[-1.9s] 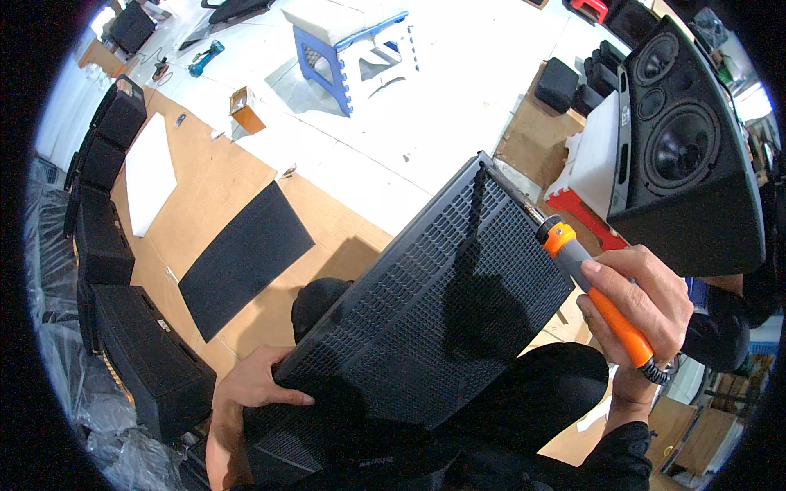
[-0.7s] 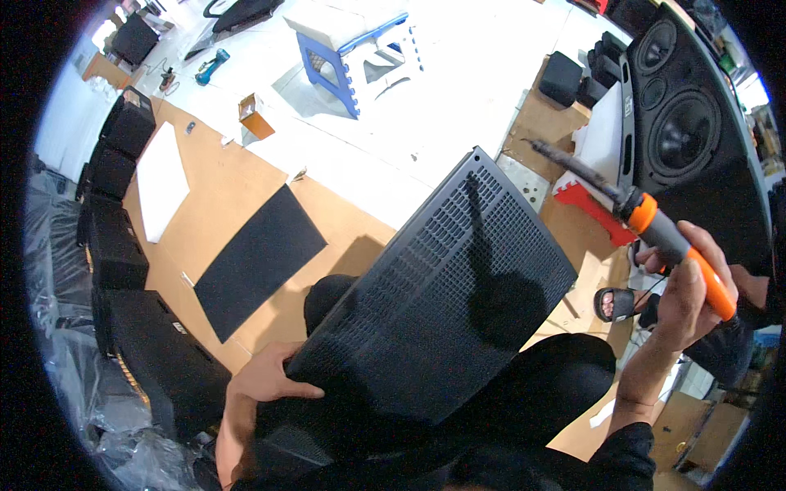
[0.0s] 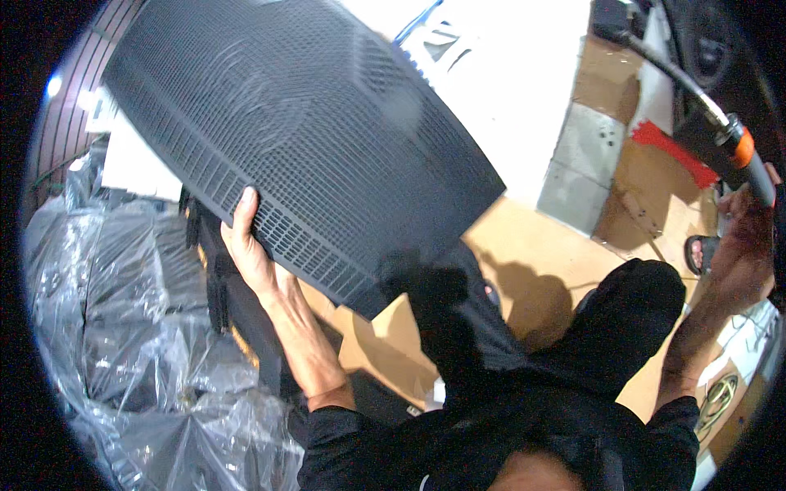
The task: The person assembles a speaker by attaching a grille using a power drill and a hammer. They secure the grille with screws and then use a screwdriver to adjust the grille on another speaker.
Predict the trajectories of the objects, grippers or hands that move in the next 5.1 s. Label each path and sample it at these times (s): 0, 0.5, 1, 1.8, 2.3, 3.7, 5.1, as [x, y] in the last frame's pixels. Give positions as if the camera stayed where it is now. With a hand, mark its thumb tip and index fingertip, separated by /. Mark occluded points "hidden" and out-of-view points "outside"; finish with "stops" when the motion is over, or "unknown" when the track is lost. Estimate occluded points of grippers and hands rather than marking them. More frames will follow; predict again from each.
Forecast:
black perforated speaker grille: [289, 123] [335, 130] [395, 152] stops
orange and grey soldering iron: [734, 142] [690, 201] [666, 212] [662, 217] [659, 217] [656, 215] [662, 232]
left hand: [251, 199]/[252, 179] [324, 194]/[325, 174] [359, 204]/[371, 182] stops
right hand: [776, 218]/[756, 164] [713, 254]/[713, 208] [684, 246]/[688, 216] [677, 247]/[680, 224] [672, 246]/[677, 221] [671, 246]/[670, 217] [677, 267]/[682, 237]

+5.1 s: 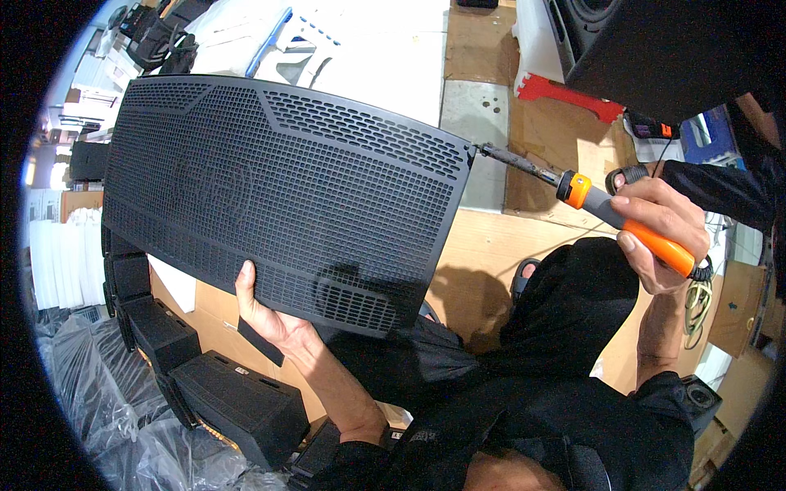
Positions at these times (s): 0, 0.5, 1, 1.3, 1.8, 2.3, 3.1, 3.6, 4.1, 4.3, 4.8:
orange and grey soldering iron: [589, 199] [586, 198] [558, 215] [572, 207] [594, 204] [605, 200] [580, 199] [576, 180] [582, 179] [571, 193] [571, 193]
right hand: [619, 233]/[617, 200] [610, 229]/[612, 198] [579, 246]/[580, 220] [594, 242]/[600, 213] [620, 251]/[621, 211] [631, 241]/[633, 203] [608, 234]/[603, 202] [606, 200]/[600, 161] [612, 191]/[603, 165] [601, 209]/[596, 178] [598, 216]/[593, 183]

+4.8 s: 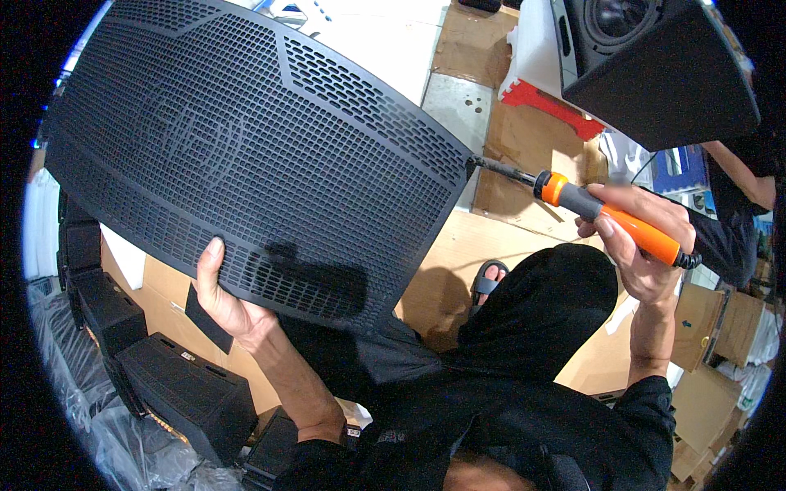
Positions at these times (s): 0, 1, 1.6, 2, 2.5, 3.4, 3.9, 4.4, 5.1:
black perforated speaker grille: [236, 155] [240, 150] [244, 160] [272, 125] [253, 132] [250, 136] [250, 133] [253, 136] [254, 143]
orange and grey soldering iron: [572, 196] [582, 187] [660, 201] [667, 226] [549, 319] [523, 318] [518, 316] stops
left hand: [206, 244]/[213, 219] [214, 242]/[217, 216] [207, 239]/[216, 205] [200, 183]/[208, 170] [209, 181]/[215, 174] [212, 179]/[214, 172] [215, 177]/[216, 170] [223, 174]/[218, 165] [223, 176]/[215, 167]
right hand: [597, 222]/[595, 190] [611, 201]/[602, 175] [711, 242]/[689, 200] [721, 268]/[698, 220] [592, 368]/[593, 321] [563, 355]/[561, 325] [557, 354]/[555, 324] [549, 353]/[545, 326] [557, 356]/[554, 317]

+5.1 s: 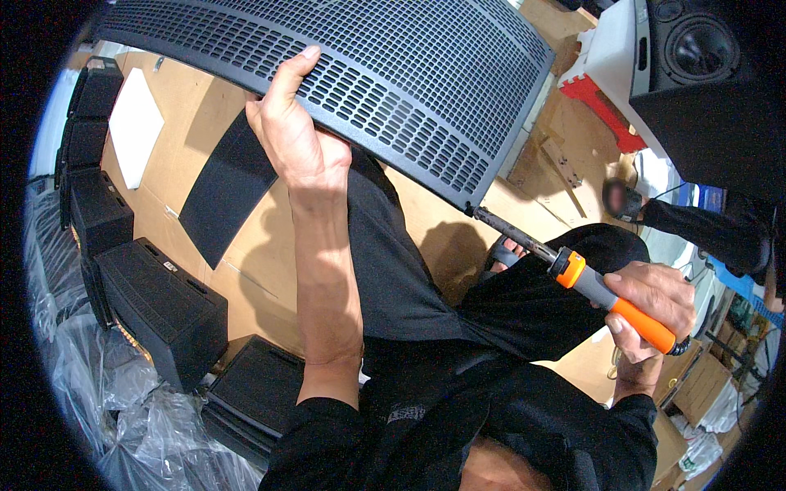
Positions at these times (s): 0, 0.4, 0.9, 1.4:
right hand: [605, 316]/[610, 278] [601, 315]/[607, 282] [597, 324]/[605, 290] [594, 322]/[603, 293]

